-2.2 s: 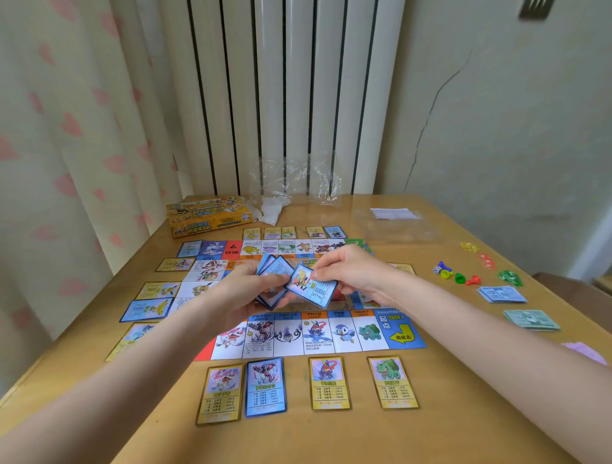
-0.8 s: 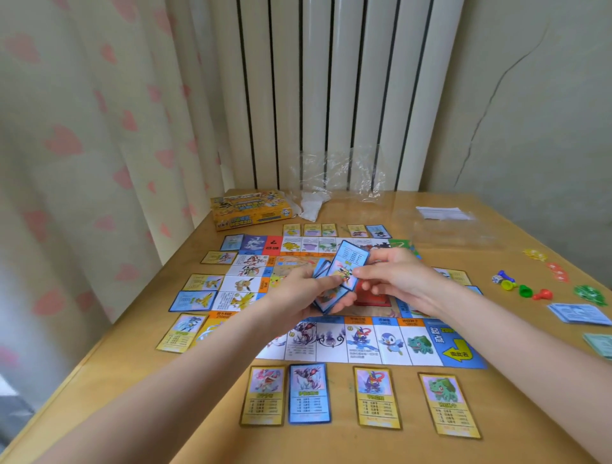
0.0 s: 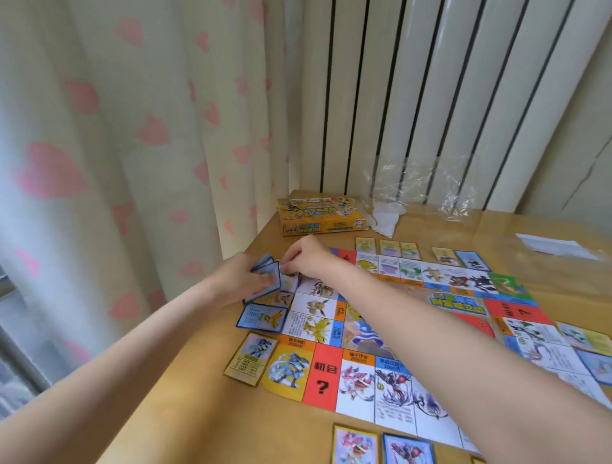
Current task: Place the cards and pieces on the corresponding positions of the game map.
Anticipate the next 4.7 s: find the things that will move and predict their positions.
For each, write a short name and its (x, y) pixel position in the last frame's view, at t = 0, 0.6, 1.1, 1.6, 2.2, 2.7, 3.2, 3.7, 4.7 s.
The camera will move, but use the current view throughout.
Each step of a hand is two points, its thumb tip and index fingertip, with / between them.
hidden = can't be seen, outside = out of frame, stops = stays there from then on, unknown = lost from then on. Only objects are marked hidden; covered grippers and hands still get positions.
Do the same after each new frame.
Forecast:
fanned stack of blue cards: (265, 275) (284, 267) (373, 304) (466, 276) (520, 245) (456, 246) (437, 244) (454, 246) (437, 342)
blue Charizard card: hidden (289, 265) (399, 292) (511, 270) (548, 259) (519, 274) (497, 260) (498, 265) (498, 265)
blue Chandelure card: hidden hidden hidden (479, 271) (532, 245) (462, 247) (441, 245) (459, 247) (477, 376)
left hand: (272, 275)/(264, 283) (297, 260)/(302, 264) (387, 259)/(418, 288) (486, 282)/(496, 278) (525, 250)/(535, 248) (461, 249)/(463, 245) (443, 247)/(442, 244) (460, 249)/(472, 245) (458, 350)/(466, 355)
right hand: (279, 268)/(280, 264) (304, 220)/(298, 248) (419, 286)/(428, 280) (526, 279)/(528, 263) (568, 263)/(575, 258) (539, 267)/(533, 266) (502, 251)/(493, 249) (502, 229)/(491, 239) (488, 367)/(504, 366)

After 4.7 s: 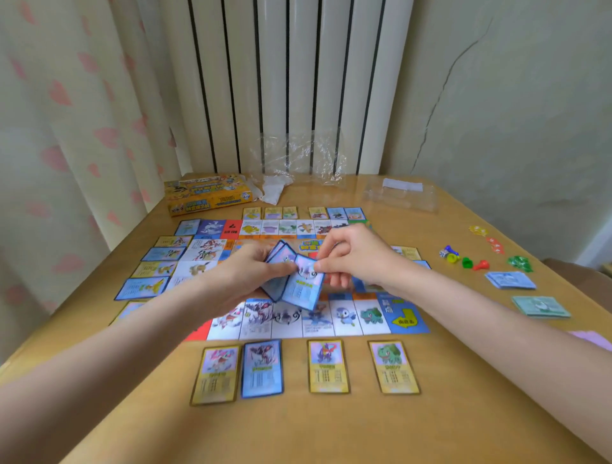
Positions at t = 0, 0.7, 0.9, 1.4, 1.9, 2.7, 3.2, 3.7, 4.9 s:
fanned stack of blue cards: (278, 266) (251, 298) (243, 307) (223, 331) (217, 331) (214, 335) (213, 329) (253, 331) (282, 274)
blue Chandelure card: (304, 282) (289, 367) (289, 368) (290, 376) (298, 373) (296, 371) (298, 372) (290, 363) (288, 364)
yellow card with pink Sylveon: (217, 374) (211, 383) (210, 383) (212, 379) (217, 372) (217, 367) (214, 361) (213, 366) (213, 366)
blue card with dark red Yveltal: (262, 368) (246, 367) (245, 367) (245, 367) (253, 374) (252, 374) (250, 369) stops
left hand: (294, 269)/(298, 270) (260, 350)/(241, 324) (264, 346)/(242, 323) (229, 379)/(229, 337) (224, 377)/(241, 307) (223, 379)/(238, 314) (220, 367)/(237, 310) (260, 375)/(274, 318) (285, 229)/(321, 264)
right hand: (315, 276)/(321, 271) (290, 347)/(299, 343) (288, 347)/(299, 338) (247, 385)/(247, 341) (263, 390)/(246, 350) (252, 389)/(249, 343) (247, 374)/(251, 336) (284, 382)/(281, 339) (305, 264)/(317, 273)

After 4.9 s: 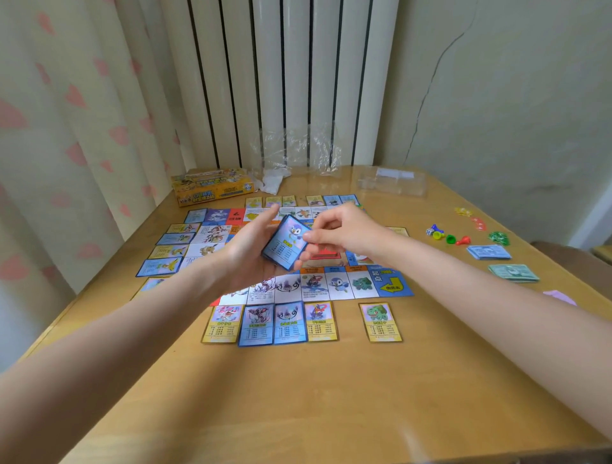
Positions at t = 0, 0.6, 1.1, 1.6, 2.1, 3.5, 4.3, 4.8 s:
fanned stack of blue cards: (282, 245) (296, 253) (304, 269) (307, 270) (292, 218) hidden hidden hidden
blue Piplup card: (288, 242) (335, 286) (353, 320) stops
blue Dragonite card: hidden (296, 253) (304, 274) (307, 274) (318, 226) (302, 200) stops
blue phoenix card: hidden hidden (310, 250) (310, 248) (292, 217) hidden (313, 195) (320, 197)
left hand: (283, 207)/(315, 236) (305, 243)/(318, 256) (297, 235)/(330, 260) (310, 266)/(330, 270) (309, 228)/(308, 226) (273, 195)/(292, 193) (302, 201)/(311, 193) (304, 200)/(311, 186)
right hand: (302, 237)/(312, 243) (340, 270)/(349, 272) (349, 306)/(364, 300) (338, 280)/(351, 279) (325, 222)/(324, 215) (303, 198)/(310, 191) (320, 191)/(315, 188) (333, 194)/(325, 187)

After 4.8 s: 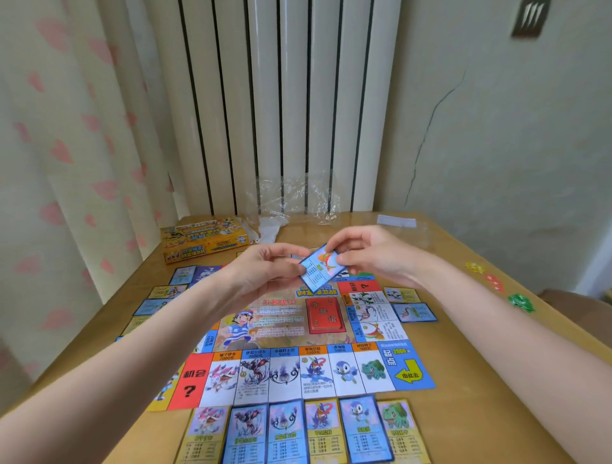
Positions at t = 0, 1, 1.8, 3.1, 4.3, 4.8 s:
blue phoenix card: (322, 267) (442, 323) (427, 332) (421, 330) hidden (424, 333)
left hand: (304, 271)/(312, 256) (381, 323)/(399, 320) (384, 318)/(399, 307) (379, 317)/(392, 300) (454, 320)/(468, 313) (432, 291)/(447, 285)
right hand: (336, 262)/(327, 255) (430, 328)/(430, 313) (414, 297)/(411, 298) (416, 323)/(401, 293) (514, 323)/(496, 311) (515, 293)/(497, 294)

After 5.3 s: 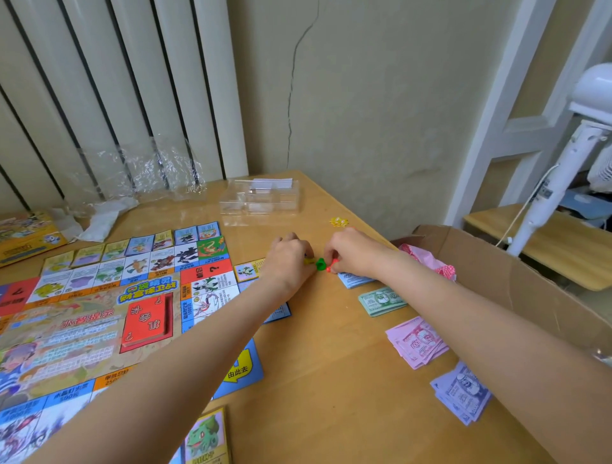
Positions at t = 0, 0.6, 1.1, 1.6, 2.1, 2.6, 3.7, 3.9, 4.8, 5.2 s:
yellow pawn: (310, 260) (297, 259) (228, 337) (225, 346) stops
red pawn: (332, 265) (314, 248) (240, 340) stops
green pawn: (321, 264) (321, 264) (321, 264) hidden hidden hidden hidden (261, 256) (216, 278) (226, 361)
blue pawn: (306, 254) (306, 254) (306, 254) (306, 254) (306, 254) (306, 254) (306, 254) (305, 254) (302, 255) (269, 307)
small white die: (299, 259) (299, 259) (299, 259) (299, 259) (299, 259) (241, 320) (226, 363) (226, 363) (226, 363) hidden
left hand: (311, 258)/(310, 249) (289, 261)/(295, 249) (227, 343)/(231, 336) (222, 308)/(236, 298) (237, 281)/(252, 284) (244, 334)/(248, 322) (246, 282)/(255, 281) (249, 262)/(254, 270) (215, 288)/(209, 287) (216, 373)/(216, 372)
right hand: (329, 266)/(326, 263) (305, 260)/(306, 254) (239, 345)/(236, 340) (299, 256)/(291, 249) (298, 258)/(294, 255) (252, 308)/(258, 310) (306, 268)/(305, 266) (253, 272)/(249, 260) (302, 257)/(295, 256) (270, 317)/(265, 314)

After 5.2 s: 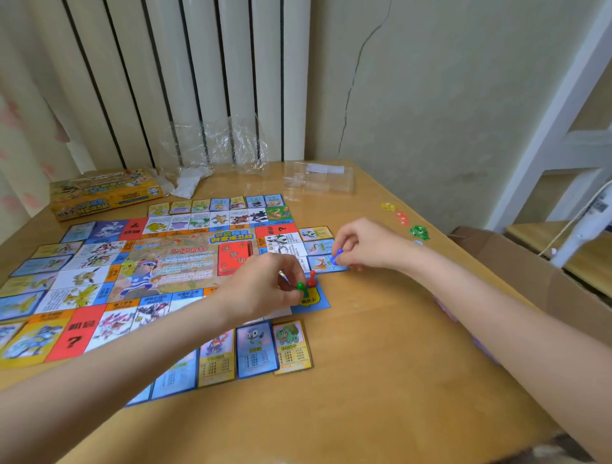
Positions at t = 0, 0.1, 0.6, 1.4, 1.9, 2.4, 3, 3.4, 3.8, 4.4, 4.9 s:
blue pawn: (336, 256) (326, 278) (318, 297) hidden hidden hidden (318, 297) stops
stack of blue play money: (404, 248) (404, 248) (404, 248) (411, 249) (416, 247) (412, 235) (336, 179) (304, 199) (302, 220) (291, 207) (240, 194)
blue play banknote: hidden hidden hidden hidden hidden hidden hidden (350, 207) (347, 214) (365, 245) (355, 247)
left hand: (297, 294)/(302, 289) (295, 298)/(299, 294) (302, 299)/(303, 288) (405, 242)/(398, 236) (405, 254)/(398, 242) (407, 232)/(403, 226) (345, 166)/(356, 168) (310, 199)/(321, 199) (314, 217)/(317, 218) (296, 215)/(298, 209) (254, 203)/(253, 195)
right hand: (337, 263)/(335, 258) (327, 281)/(325, 277) (315, 301)/(315, 294) (416, 246)/(402, 237) (413, 248)/(401, 237) (413, 231)/(413, 234) (339, 182)/(345, 182) (352, 211)/(354, 210) (349, 219)/(348, 218) (364, 249)/(374, 249) (257, 189)/(266, 192)

